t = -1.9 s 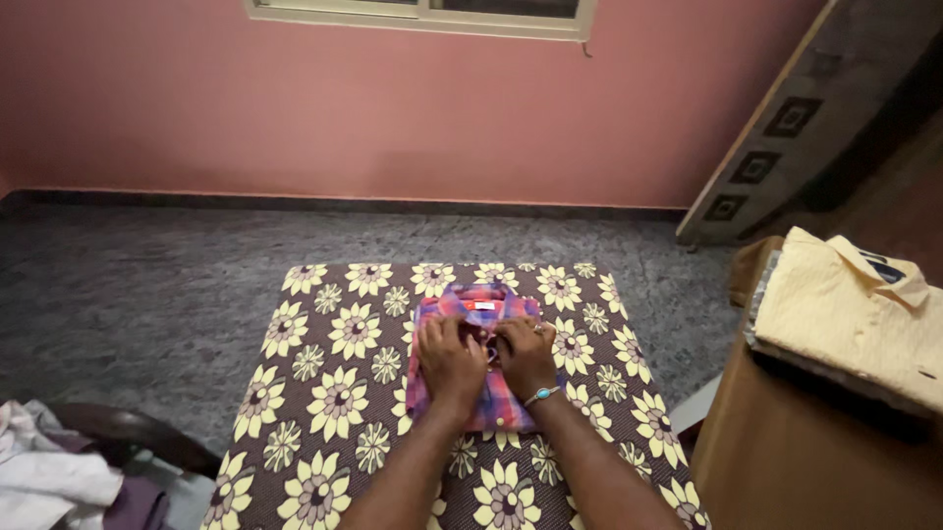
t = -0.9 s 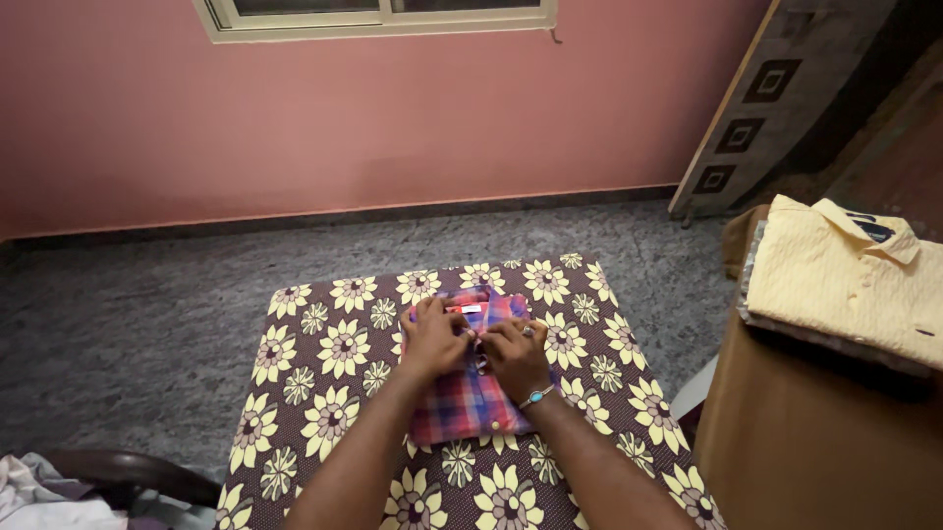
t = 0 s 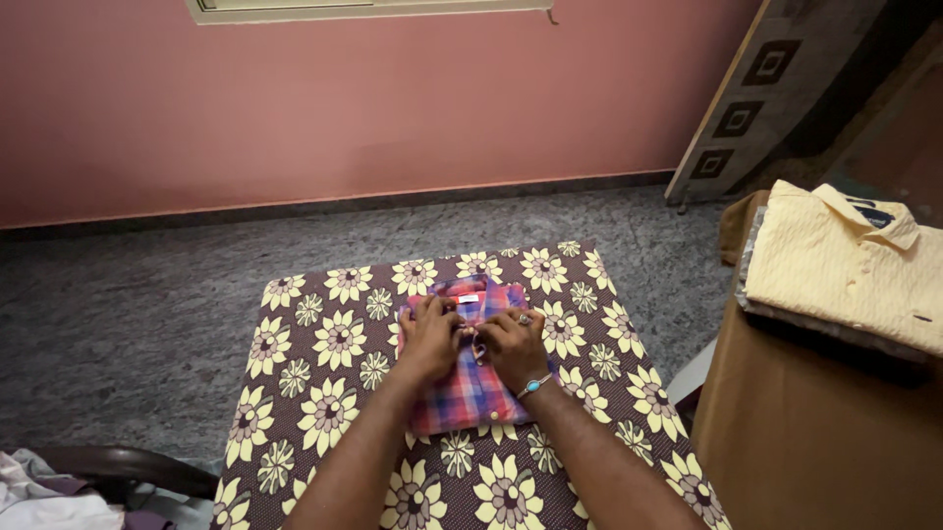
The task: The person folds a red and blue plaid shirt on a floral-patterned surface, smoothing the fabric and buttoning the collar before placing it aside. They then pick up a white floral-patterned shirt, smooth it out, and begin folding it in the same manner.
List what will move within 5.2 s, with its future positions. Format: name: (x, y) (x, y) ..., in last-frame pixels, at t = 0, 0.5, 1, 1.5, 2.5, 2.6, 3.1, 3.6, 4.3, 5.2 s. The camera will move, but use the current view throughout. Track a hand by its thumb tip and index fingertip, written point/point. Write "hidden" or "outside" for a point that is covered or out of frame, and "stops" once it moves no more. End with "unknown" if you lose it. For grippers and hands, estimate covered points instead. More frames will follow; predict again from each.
red and blue plaid shirt: (469, 358) (469, 360) (464, 360) (467, 359) (472, 360) (472, 360) (472, 358) (468, 358) (465, 364) (488, 355)
left hand: (463, 333)/(462, 322) (466, 333)/(465, 321) (467, 327)/(459, 319) (471, 336)/(462, 324) (468, 342)/(461, 329) (474, 341)/(466, 334) (475, 342)/(464, 334) (431, 338)/(426, 322) (462, 376)/(425, 343) (446, 341)/(449, 337)
right hand: (482, 337)/(479, 328) (482, 333)/(481, 329) (473, 342)/(472, 324) (471, 336)/(473, 324) (478, 328)/(475, 324) (479, 326)/(478, 327) (476, 329)/(478, 328) (496, 312)/(496, 309) (480, 364)/(493, 343) (529, 338)/(529, 330)

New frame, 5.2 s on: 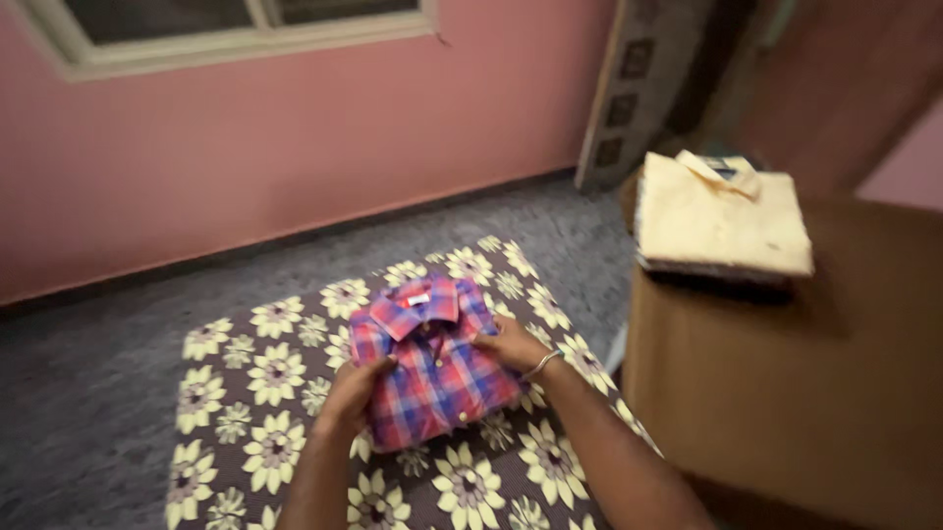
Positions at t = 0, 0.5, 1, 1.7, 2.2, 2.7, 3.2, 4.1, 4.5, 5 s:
red and blue plaid shirt: (433, 362) (718, 380) (766, 352) (751, 364) (711, 378) stops
white floral-patterned shirt: outside outside outside outside outside outside outside outside outside (368, 380)
left hand: (392, 358)/(395, 355) (642, 370)/(619, 338) (545, 350)/(525, 323) (433, 352)/(398, 325) (413, 371)/(378, 347) (299, 439)/(244, 429) outside outside (164, 244)/(147, 192) (245, 359)/(246, 359)
right hand: (472, 339)/(472, 332) (752, 390)/(754, 375) (742, 376)/(770, 369) (733, 417)/(736, 405) (721, 362)/(750, 366) (393, 386)/(395, 344) (353, 419)/(352, 374) (355, 413)/(353, 369) (360, 336)/(349, 333) (488, 335)/(486, 345)

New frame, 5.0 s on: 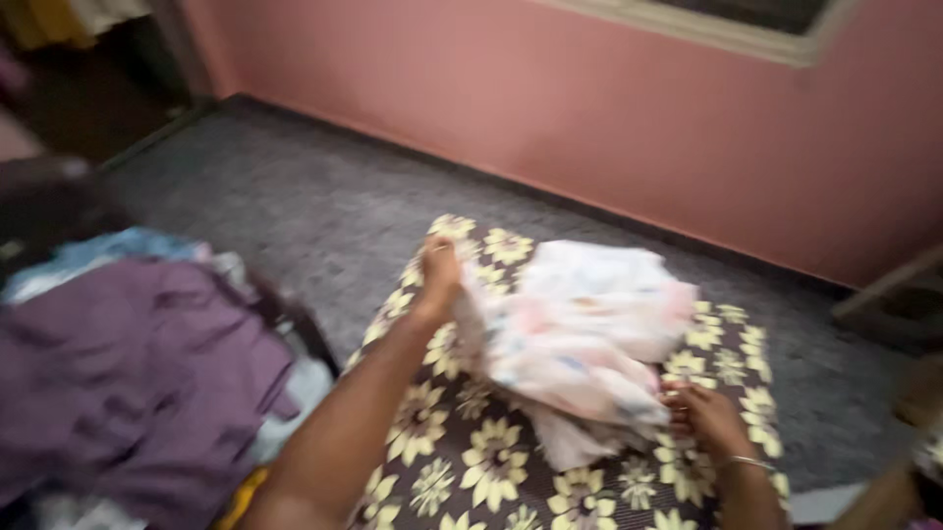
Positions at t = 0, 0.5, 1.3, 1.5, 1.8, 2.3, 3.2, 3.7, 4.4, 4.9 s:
white floral-patterned shirt: (578, 339) (666, 334) (646, 247) (646, 220) (579, 392) (607, 406) (565, 344) (557, 329) stops
left hand: (471, 247)/(470, 248) (692, 344)/(696, 271) (611, 127)/(601, 114) unknown
right hand: (676, 380)/(664, 386) (651, 338)/(665, 301) (758, 329)/(792, 314) (760, 413)/(769, 400) (661, 438)/(657, 435) (729, 428)/(740, 417) (738, 386)/(742, 379) (722, 389)/(724, 371) (686, 391)/(706, 386) (725, 399)/(717, 398)

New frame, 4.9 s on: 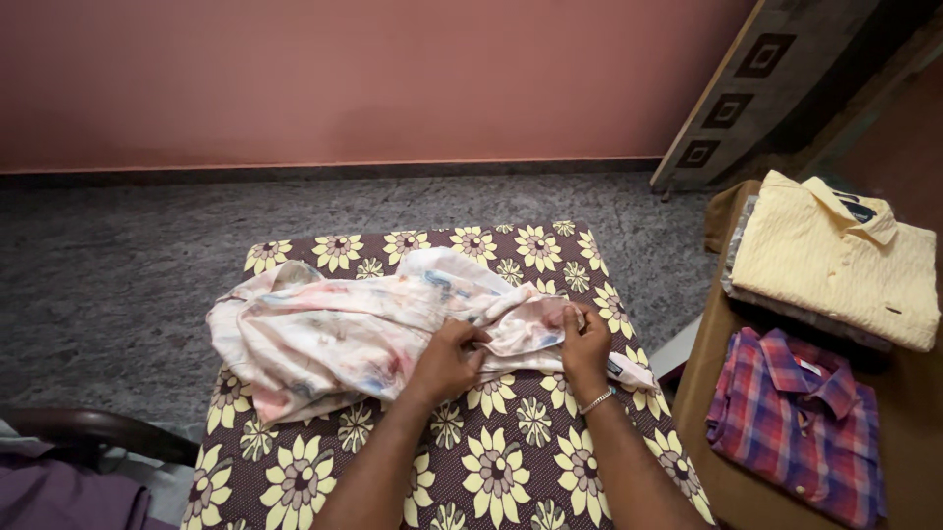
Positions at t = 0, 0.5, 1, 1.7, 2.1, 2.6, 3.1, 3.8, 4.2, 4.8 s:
left hand: (481, 357)/(489, 341) (533, 330)/(536, 301) (494, 297)/(494, 294) (509, 306)/(511, 294) (512, 312)/(511, 305) (515, 304)/(515, 302) (517, 312)/(514, 309) (514, 312)/(515, 305) (518, 315)/(516, 310) (516, 324)/(518, 316)
right hand: (564, 308)/(559, 310) (549, 320)/(555, 315) (499, 371)/(499, 352) (516, 326)/(522, 317) (524, 317)/(528, 313) (525, 319)/(532, 315) (525, 318)/(529, 313) (523, 320)/(529, 318) (524, 321)/(531, 318) (527, 324)/(535, 305)

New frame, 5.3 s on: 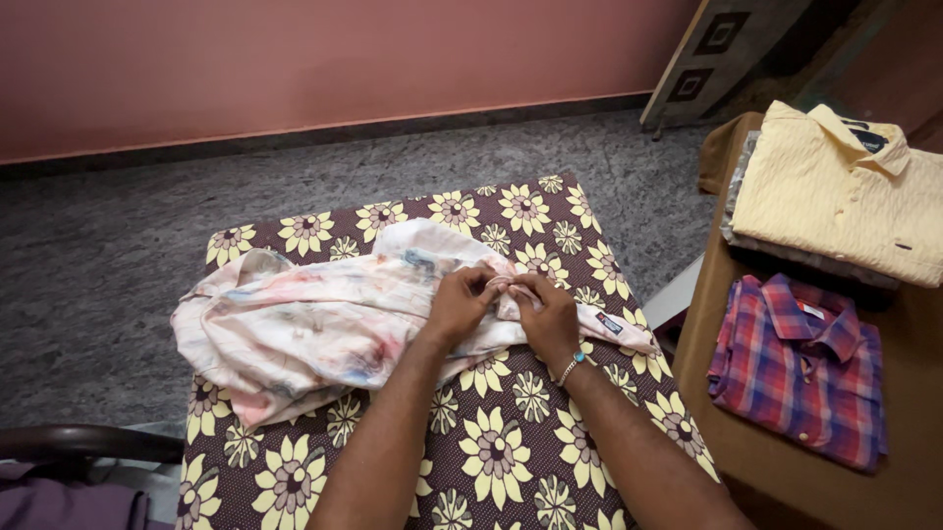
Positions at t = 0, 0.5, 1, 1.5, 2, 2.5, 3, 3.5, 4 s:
left hand: (504, 288)/(503, 281) (493, 272)/(494, 284) (499, 281)/(501, 288) (502, 290)/(502, 278) (499, 286)/(498, 283) (500, 295)/(501, 289) (501, 297)/(504, 286) (500, 295)/(502, 285) (499, 287)/(498, 282)

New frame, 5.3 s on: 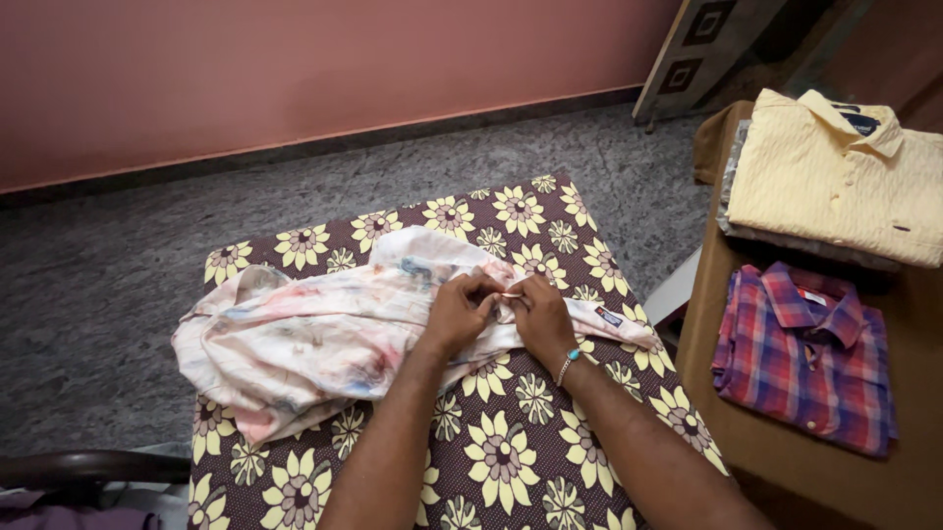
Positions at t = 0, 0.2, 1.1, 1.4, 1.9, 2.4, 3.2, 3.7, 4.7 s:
white floral-patterned shirt: (371, 325) (371, 326) (368, 322) (378, 319) (369, 314) (374, 319) (373, 317) (396, 326) (464, 301)
left hand: (498, 300)/(501, 290) (501, 305)/(503, 292) (505, 304)/(503, 294) (494, 294)/(497, 288) (492, 298)/(498, 299) (492, 300)/(494, 298) (486, 307)/(484, 310) (297, 340)/(282, 342) (322, 347)/(300, 342)
right hand: (510, 299)/(514, 295) (513, 298)/(515, 297) (508, 299)/(511, 300) (503, 294)/(511, 294) (501, 303)/(502, 302) (497, 298)/(502, 296) (503, 306)/(506, 307) (612, 244)/(617, 232) (565, 267)/(576, 229)

